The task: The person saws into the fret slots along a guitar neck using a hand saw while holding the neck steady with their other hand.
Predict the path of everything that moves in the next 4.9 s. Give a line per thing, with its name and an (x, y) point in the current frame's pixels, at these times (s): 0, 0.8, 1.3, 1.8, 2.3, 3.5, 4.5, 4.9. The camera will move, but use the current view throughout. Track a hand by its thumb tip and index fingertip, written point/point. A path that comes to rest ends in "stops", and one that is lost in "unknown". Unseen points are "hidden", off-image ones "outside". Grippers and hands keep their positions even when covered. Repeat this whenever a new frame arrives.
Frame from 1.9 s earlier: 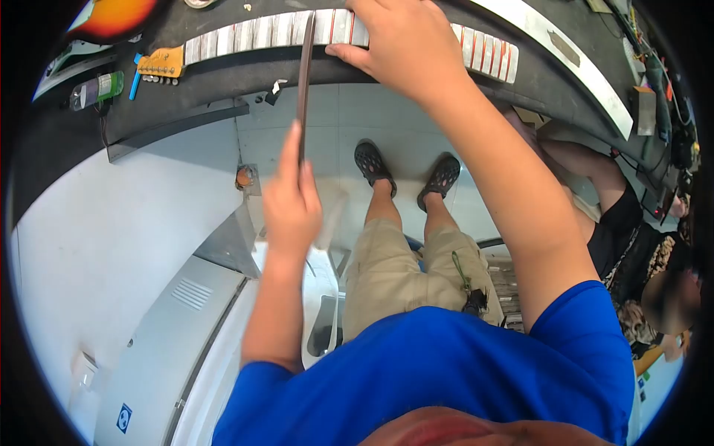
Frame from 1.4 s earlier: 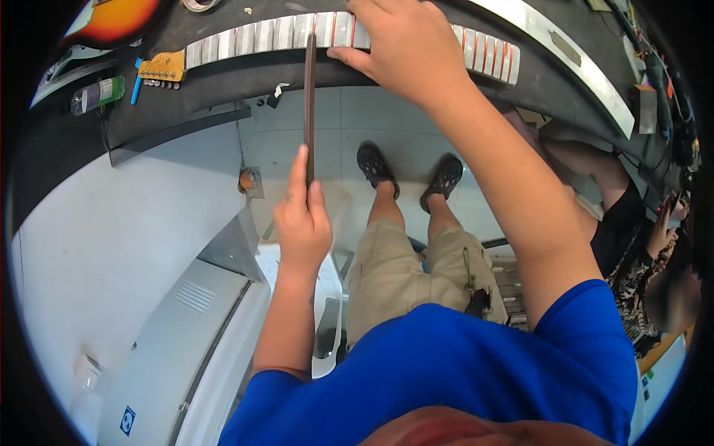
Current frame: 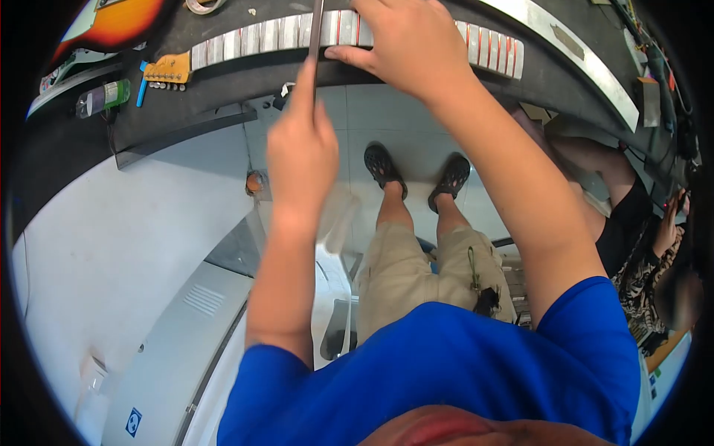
long narrow metal file: (315, 42) (315, 85) (317, 42) (318, 23) (317, 23) (317, 58) (302, 121) (308, 25)
left hand: (318, 105)/(311, 64) (324, 156)/(310, 113) (321, 102)/(313, 63) (315, 69)/(310, 29) (319, 72)/(310, 41) (321, 123)/(308, 85) (303, 191)/(293, 157) (311, 82)/(302, 46)
right hand: (341, 53)/(367, 18) (338, 53)/(366, 20) (340, 48)/(368, 17) (339, 46)/(367, 15) (339, 47)/(366, 18) (338, 47)/(363, 14) (336, 48)/(357, 11) (327, 50)/(349, 6)

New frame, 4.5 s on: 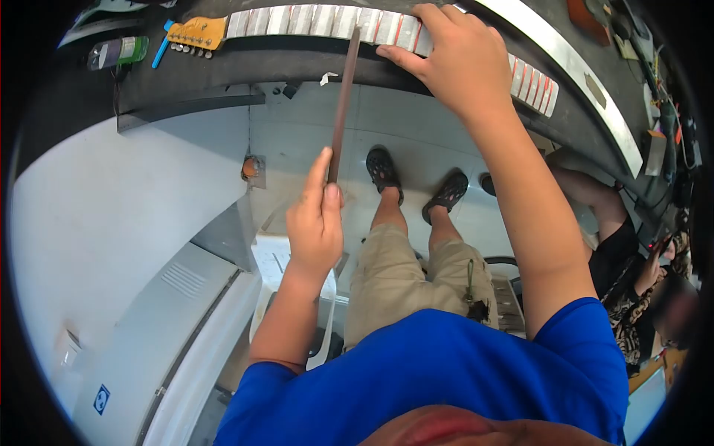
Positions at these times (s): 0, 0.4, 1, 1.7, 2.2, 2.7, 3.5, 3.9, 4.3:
long narrow metal file: (341, 115) (374, 21) (367, 63) (373, 32) (379, 5) (379, 5) (376, 29) (359, 85) (359, 109)
left hand: (330, 188)/(325, 150) (364, 78)/(361, 40) (357, 122)/(356, 86) (363, 82)/(363, 43) (371, 58)/(372, 20) (375, 53)/(371, 23) (363, 81)/(364, 47) (349, 140)/(348, 101) (348, 159)/(346, 123)

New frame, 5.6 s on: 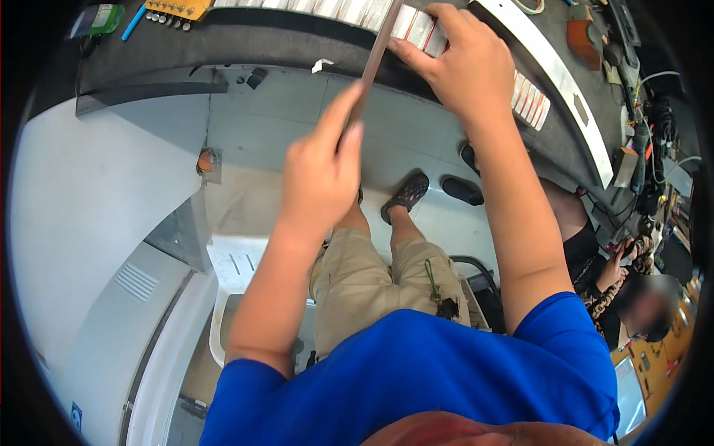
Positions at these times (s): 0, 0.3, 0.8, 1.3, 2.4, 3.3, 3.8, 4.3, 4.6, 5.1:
long narrow metal file: (373, 67) (361, 100) (357, 109) (367, 82) (384, 41) (360, 100) (343, 133) (349, 111) (385, 33) (373, 65)
left hand: (357, 128)/(355, 91) (346, 164)/(347, 126) (340, 176)/(342, 137) (353, 151)/(356, 107) (365, 98)/(372, 57) (344, 159)/(348, 117) (328, 203)/(326, 166) (333, 182)/(332, 138) (372, 88)/(370, 43) (356, 131)/(358, 86)

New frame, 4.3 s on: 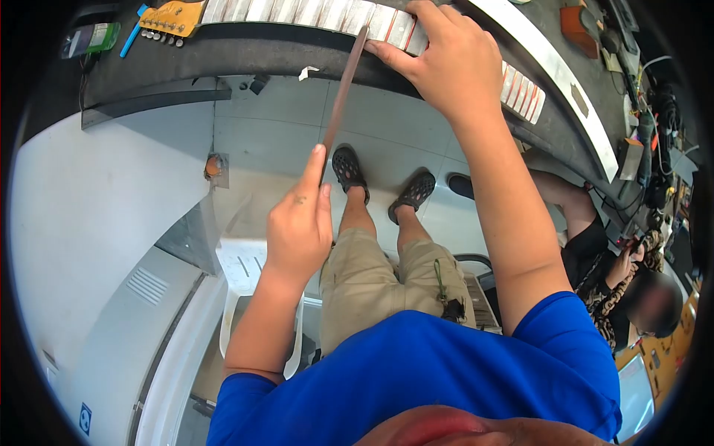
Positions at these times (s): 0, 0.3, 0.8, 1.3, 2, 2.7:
long narrow metal file: (336, 116) (363, 37) (353, 69) (341, 105) (319, 122) (365, 37)
left hand: (324, 186)/(320, 144) (355, 92)/(349, 48) (342, 136)/(340, 92) (328, 177)/(322, 137) (308, 207)/(302, 163) (356, 114)/(349, 58)

